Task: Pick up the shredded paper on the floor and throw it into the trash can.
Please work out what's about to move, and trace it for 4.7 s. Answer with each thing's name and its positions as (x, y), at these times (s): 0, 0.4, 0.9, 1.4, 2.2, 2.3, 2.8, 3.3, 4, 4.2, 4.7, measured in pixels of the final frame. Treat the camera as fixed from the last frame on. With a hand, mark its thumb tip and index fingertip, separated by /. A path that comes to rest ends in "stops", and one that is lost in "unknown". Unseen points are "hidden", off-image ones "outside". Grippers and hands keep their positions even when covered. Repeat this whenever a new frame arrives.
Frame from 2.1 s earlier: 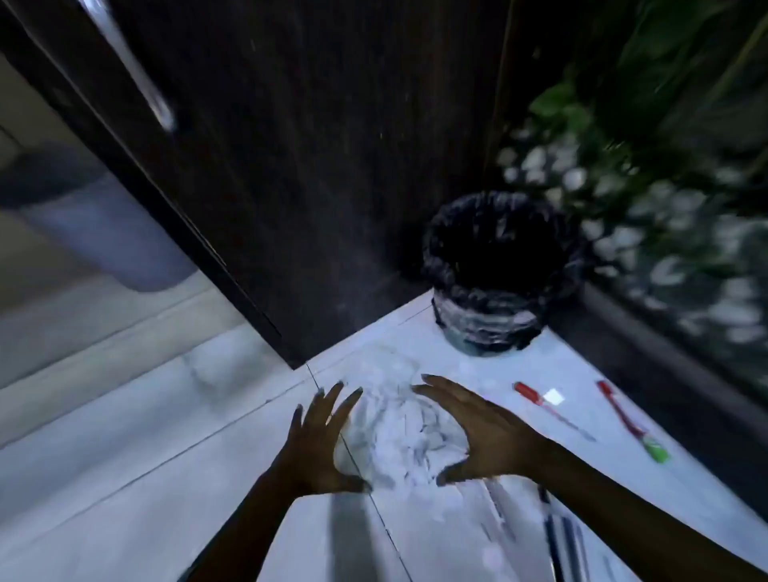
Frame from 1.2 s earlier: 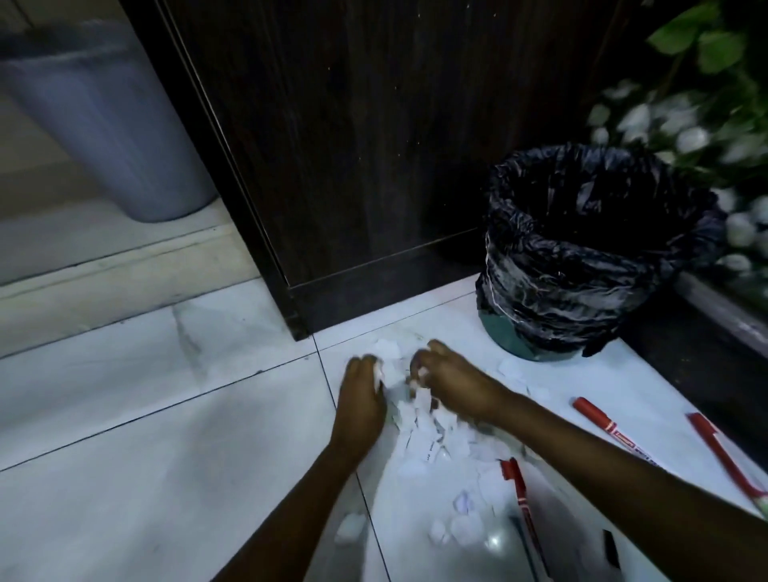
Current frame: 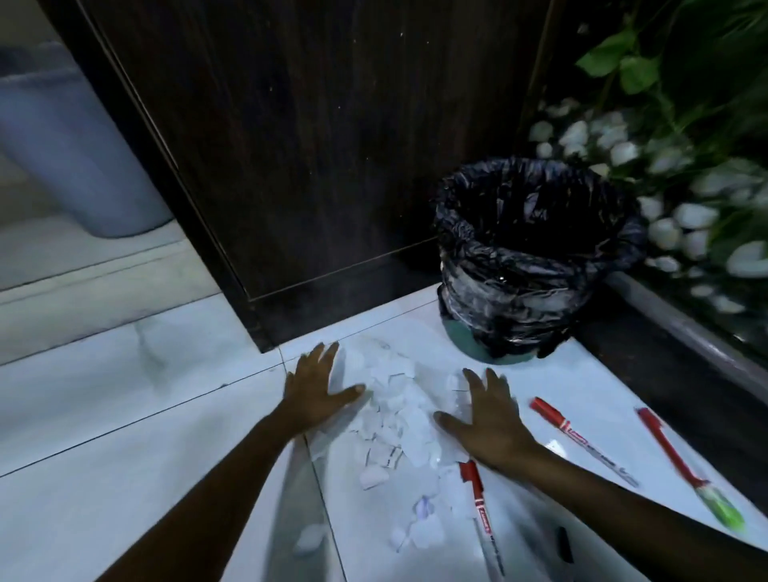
shredded white paper: (396, 420) (345, 380) (389, 481) (366, 436) (527, 248) (527, 248) (527, 248) (435, 471) (447, 312) (511, 183) (514, 246)
left hand: (361, 382)/(336, 343) (347, 367)/(335, 339) (361, 571)/(357, 454) (347, 418)/(349, 422) (475, 246)/(458, 227) (446, 350)/(415, 318) (402, 483)/(380, 429) (435, 453)/(433, 409) (434, 286)/(436, 292) (499, 163)/(497, 175) (373, 265)/(380, 259)
right hand: (431, 408)/(458, 362) (328, 395)/(332, 348) (412, 540)/(361, 422) (380, 423)/(360, 399) (581, 261)/(575, 251) (567, 387)/(558, 372) (499, 431)/(474, 419) (440, 445)/(435, 400) (510, 297)/(499, 291) (547, 192)/(539, 182) (459, 340)/(442, 338)

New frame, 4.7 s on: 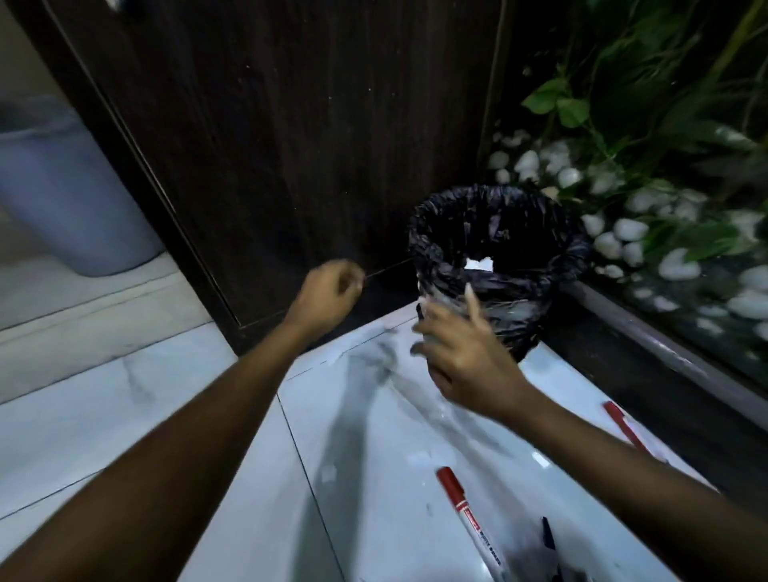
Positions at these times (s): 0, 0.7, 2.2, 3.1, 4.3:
shredded white paper: (479, 264) (317, 498) outside outside (341, 551)
left hand: (356, 287)/(362, 282) (321, 475)/(336, 438) (346, 523)/(352, 521) outside/(400, 567) (351, 551)/(342, 551)
right hand: (437, 351)/(422, 350) (305, 534)/(325, 479) (534, 556)/(515, 544) outside outside

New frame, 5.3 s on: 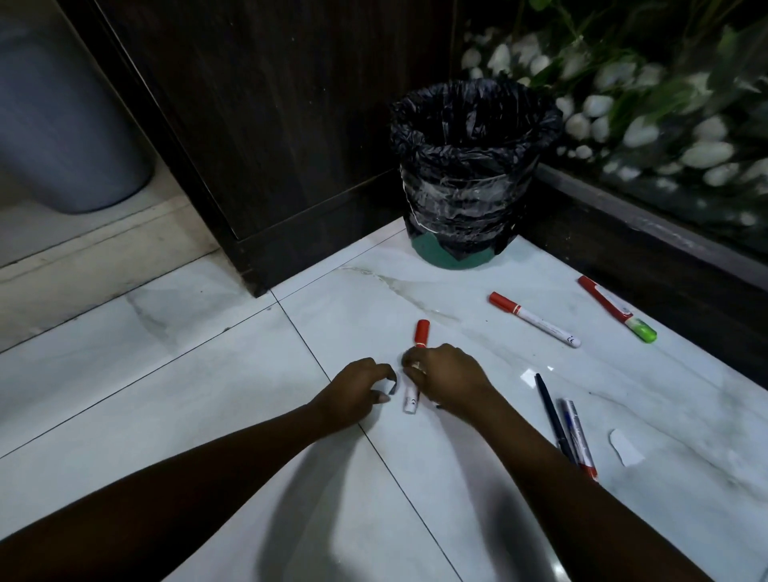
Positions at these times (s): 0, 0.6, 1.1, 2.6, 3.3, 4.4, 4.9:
shredded white paper: (386, 386) (338, 269) hidden hidden hidden hidden (490, 92)
left hand: (384, 395)/(389, 383) (353, 260)/(354, 262) (442, 108)/(432, 84) (464, 176)/(469, 153) (505, 360)/(521, 354) (416, 323)/(426, 302) (413, 209)/(409, 176)
right hand: (408, 365)/(411, 360) (403, 341)/(413, 344) (452, 77)/(467, 103) (543, 200)/(534, 186) (515, 431)/(510, 415) (543, 372)/(568, 372) (490, 109)/(496, 101)

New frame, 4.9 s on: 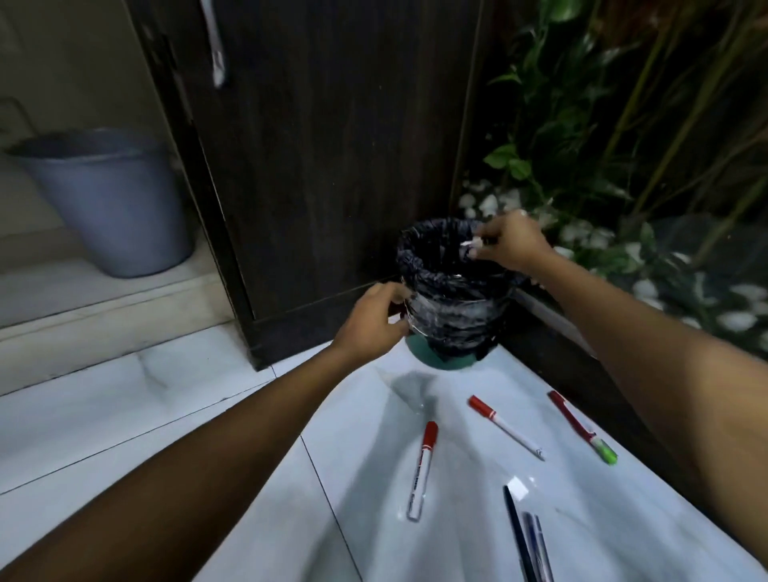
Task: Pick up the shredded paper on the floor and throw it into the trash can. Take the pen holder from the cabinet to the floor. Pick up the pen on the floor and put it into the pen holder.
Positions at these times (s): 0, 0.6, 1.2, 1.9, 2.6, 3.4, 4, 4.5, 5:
shredded white paper: (473, 245) (462, 263) (452, 281) (452, 281) (452, 281) (452, 281) (452, 281) hidden hidden
black mesh pen holder: hidden hidden hidden hidden outside hidden (387, 330) (380, 444) (382, 455)
white marker with blue cap: (540, 550) (540, 550) (540, 550) (540, 550) (540, 550) (540, 550) (540, 550) (540, 550) outside
left hand: (407, 321)/(407, 294) (372, 508)/(357, 442) (415, 223)/(410, 208) unknown
right hand: (473, 254)/(479, 247) (370, 350)/(369, 320) (478, 137)/(480, 83) unknown

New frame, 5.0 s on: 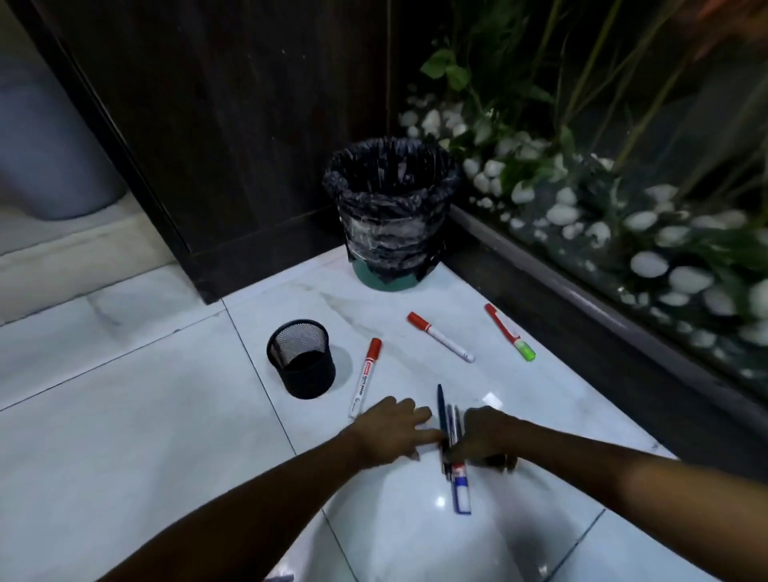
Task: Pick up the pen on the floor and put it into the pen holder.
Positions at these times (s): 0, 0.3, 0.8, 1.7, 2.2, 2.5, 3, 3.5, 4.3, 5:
white marker with red cap: (365, 377) (365, 377) (367, 371) (371, 361) (311, 278) (280, 329) (286, 344) stops
white marker with red cap: (440, 337) (440, 337) (437, 334) (432, 327) (356, 268) (295, 325) stops
red pen with green cap: (510, 332) (510, 332) (510, 332) (510, 332) (510, 332) (510, 332) (490, 312) (376, 352) (305, 338) (305, 338)
slim black pen: (443, 428) (453, 445) (369, 370) (296, 334) hidden hidden hidden hidden hidden hidden
white marker with blue cap: (458, 468) (485, 460) (399, 339) (271, 353) stops
blue ballpoint pen: outside outside outside outside outside outside outside outside (252, 318) (322, 338)
left hand: (395, 476)/(427, 445) (416, 470)/(429, 455) (363, 375)/(366, 372) (381, 399)/(364, 369) (318, 293)/(310, 285) (281, 318)/(266, 297) (380, 329)/(390, 307) (316, 491)/(314, 457) (269, 327)/(264, 326) (259, 391)/(239, 348)
right hand: (446, 464)/(468, 454) (471, 457)/(484, 447) (402, 338)/(401, 340) (429, 340)/(432, 317) (352, 271)/(352, 253) (301, 307)/(304, 291) (486, 351)/(492, 311) (374, 350)/(384, 340) (298, 305)/(314, 306) (312, 375)/(326, 311)

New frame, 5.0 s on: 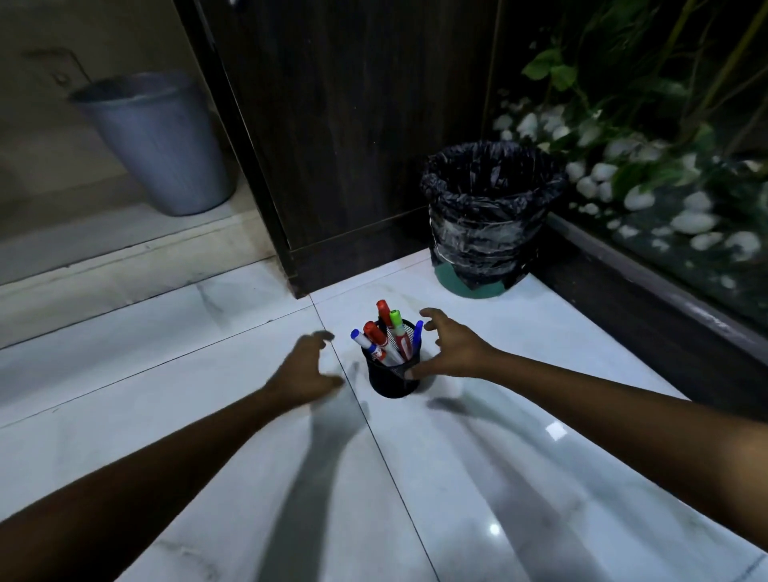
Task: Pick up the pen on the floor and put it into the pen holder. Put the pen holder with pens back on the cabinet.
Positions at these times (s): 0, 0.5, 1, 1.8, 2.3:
black mesh pen holder: (392, 362) (383, 336) (393, 298) hidden outside
white marker with red cap: (383, 342) (379, 341) (381, 309) hidden outside
white marker with red cap: (388, 320) (384, 316) (389, 283) hidden outside
red pen with green cap: (401, 335) (394, 325) (402, 290) hidden outside
white marker with blue cap: (368, 346) (365, 333) (371, 289) hidden outside
blue ballpoint pen: (416, 340) (412, 347) (397, 320) hidden outside
left hand: (353, 386)/(334, 342) (396, 477)/(361, 376) (394, 449)/(364, 363) unknown
right hand: (407, 376)/(419, 313) (375, 371)/(384, 329) (383, 341)/(403, 292) unknown

